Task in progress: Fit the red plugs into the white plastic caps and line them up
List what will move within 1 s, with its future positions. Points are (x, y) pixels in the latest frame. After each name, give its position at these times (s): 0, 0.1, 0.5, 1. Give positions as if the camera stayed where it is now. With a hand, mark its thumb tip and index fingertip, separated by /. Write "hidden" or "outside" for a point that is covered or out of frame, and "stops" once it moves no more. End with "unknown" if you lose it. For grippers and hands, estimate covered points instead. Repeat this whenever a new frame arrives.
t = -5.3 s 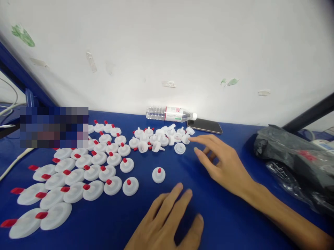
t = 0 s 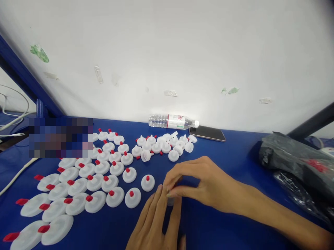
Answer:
white plastic cap: (171, 200) (170, 202) (170, 191) (170, 175)
right hand: (169, 200)/(162, 192) (167, 202)/(159, 193) (166, 188)/(164, 185) (167, 172)/(167, 169)

